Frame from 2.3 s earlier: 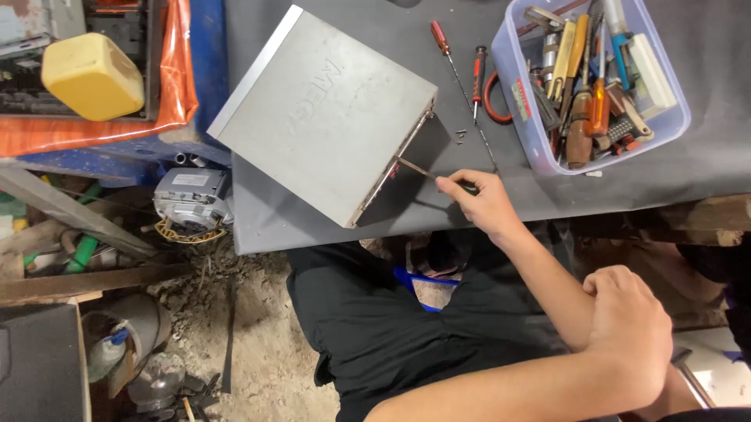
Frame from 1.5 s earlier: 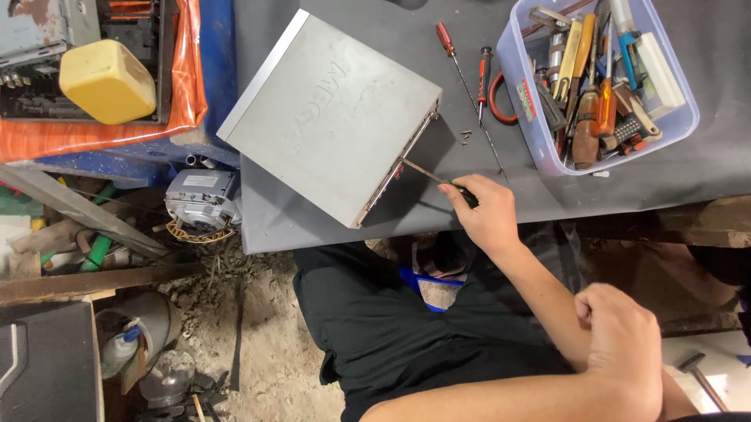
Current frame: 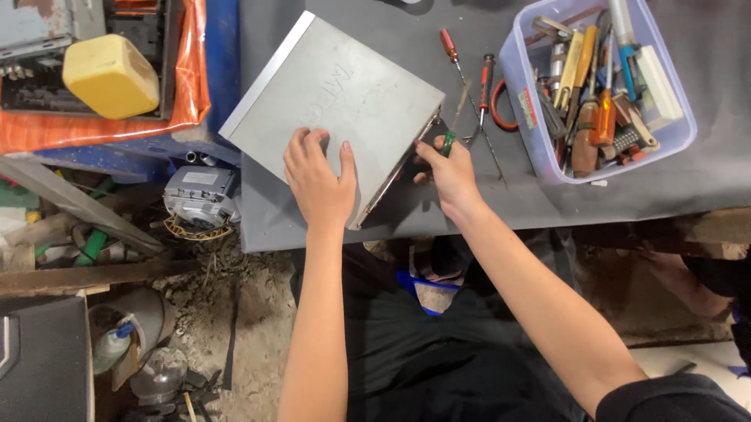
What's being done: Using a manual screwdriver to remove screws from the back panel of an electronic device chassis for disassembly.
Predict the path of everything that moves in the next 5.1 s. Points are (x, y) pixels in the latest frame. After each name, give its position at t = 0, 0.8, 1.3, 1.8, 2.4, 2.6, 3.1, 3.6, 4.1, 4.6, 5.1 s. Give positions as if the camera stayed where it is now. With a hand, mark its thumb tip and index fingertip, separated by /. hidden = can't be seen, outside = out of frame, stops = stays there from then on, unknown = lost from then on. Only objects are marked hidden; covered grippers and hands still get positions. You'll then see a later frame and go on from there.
green-handled screwdriver: (454, 124) (458, 122) (434, 116) (438, 159) (441, 177) (444, 179) (443, 182) (449, 175) (442, 184) stops
telescopic metal antenna: (388, 183) (388, 183) (382, 160) (325, 236) (324, 245) stops
left hand: (343, 144)/(326, 137) (344, 144)/(341, 145) (379, 176)/(372, 190) (344, 215)/(352, 233) (297, 207)/(329, 203) (311, 139)/(332, 137) (323, 115)/(314, 100) (324, 115)/(319, 106) (329, 118)/(320, 107) stops
right hand: (416, 143)/(433, 148) (411, 143)/(437, 155) (389, 144)/(420, 158) (433, 163)/(440, 190) (449, 179)/(447, 203) (445, 181)/(447, 202) (444, 188)/(437, 191) (451, 177)/(449, 190) (446, 187)/(443, 190) stops

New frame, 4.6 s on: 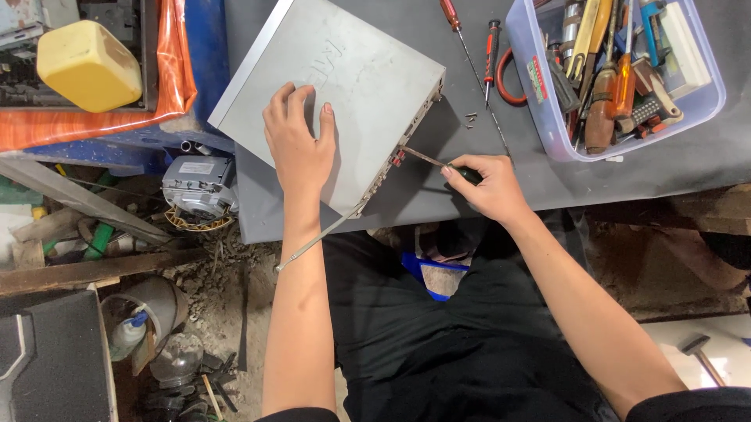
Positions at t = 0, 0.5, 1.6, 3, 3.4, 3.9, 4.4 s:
right hand: (448, 168)/(446, 172) (450, 168)/(448, 173) (449, 166)/(448, 184) (448, 166)/(447, 182) (449, 165)/(446, 182) (447, 166)/(445, 182) (442, 160)/(472, 179)

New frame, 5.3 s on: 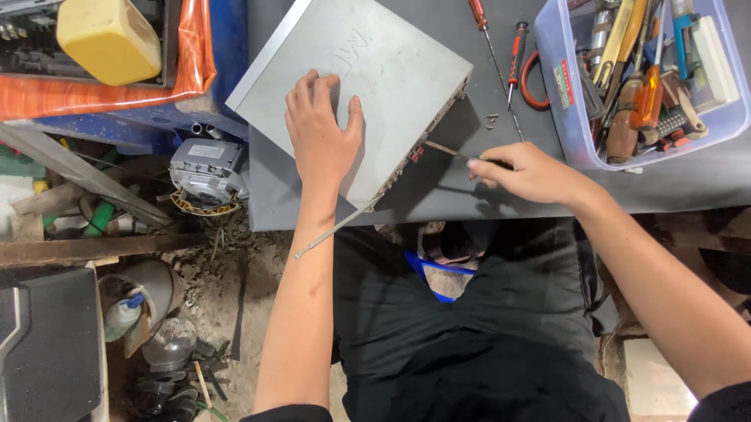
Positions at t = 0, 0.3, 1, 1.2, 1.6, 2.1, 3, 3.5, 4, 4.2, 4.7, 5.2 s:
green-handled screwdriver: (468, 157) (468, 159) (464, 159) (465, 159) (471, 155) (465, 162) (465, 160) (469, 173) (469, 162) (466, 158) (468, 169) (467, 160)
right hand: (472, 163)/(476, 186) (476, 152)/(485, 181) (464, 173)/(475, 167) (471, 162)/(472, 176) (482, 149)/(486, 177) (462, 178)/(472, 166) (472, 167)/(477, 164) (474, 168)/(474, 190) (474, 167)/(473, 173) (474, 168)/(480, 161) (471, 160)/(482, 185) (474, 166)/(480, 167)

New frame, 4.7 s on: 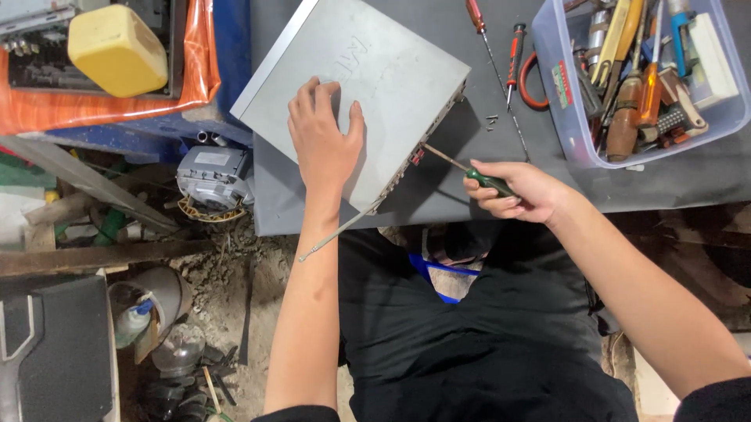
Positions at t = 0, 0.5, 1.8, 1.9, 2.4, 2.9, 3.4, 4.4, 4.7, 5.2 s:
right hand: (472, 162)/(482, 186) (474, 168)/(480, 168) (464, 171)/(467, 193) (463, 172)/(465, 194) (465, 173)/(463, 195) (464, 174)/(464, 195) (465, 172)/(461, 193) (476, 176)/(473, 192) (476, 172)/(477, 171) (484, 171)/(478, 189)

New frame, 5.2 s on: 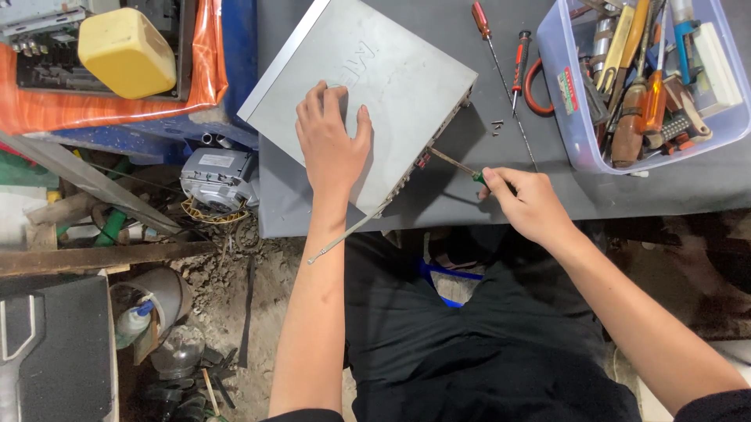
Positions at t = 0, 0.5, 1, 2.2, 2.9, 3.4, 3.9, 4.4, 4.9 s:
right hand: (490, 176)/(484, 195) (485, 170)/(487, 164) (483, 175)/(476, 183) (482, 174)/(477, 190) (473, 178)/(485, 168) (474, 170)/(466, 175) (466, 185)/(471, 175) (470, 173)/(466, 174) (453, 191)/(463, 175)

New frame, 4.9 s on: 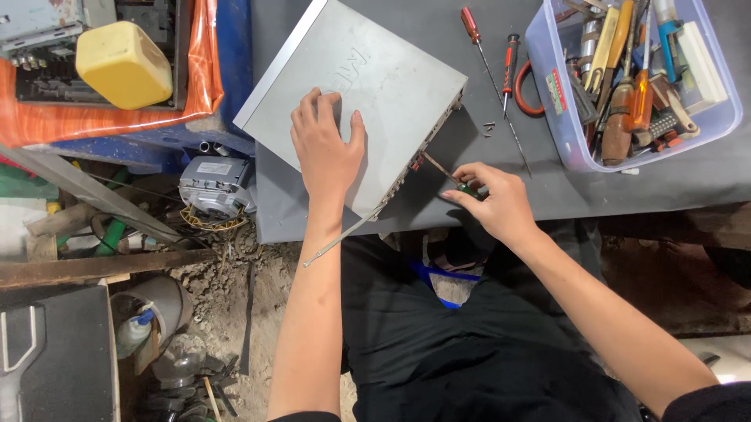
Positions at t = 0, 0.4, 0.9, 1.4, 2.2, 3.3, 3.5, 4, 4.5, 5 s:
green-handled screwdriver: (453, 177) (454, 173) (457, 172) (458, 170) (461, 174) (454, 165) (457, 159) (467, 157) (448, 142) (445, 140)
right hand: (447, 193)/(456, 177) (446, 185)/(450, 174) (456, 172)/(449, 164) (454, 182)/(459, 158) (468, 182)/(464, 172) (464, 179)/(468, 166) (457, 172)/(459, 164) (463, 172)/(462, 166) (426, 160)/(432, 161) (430, 161)/(431, 160)

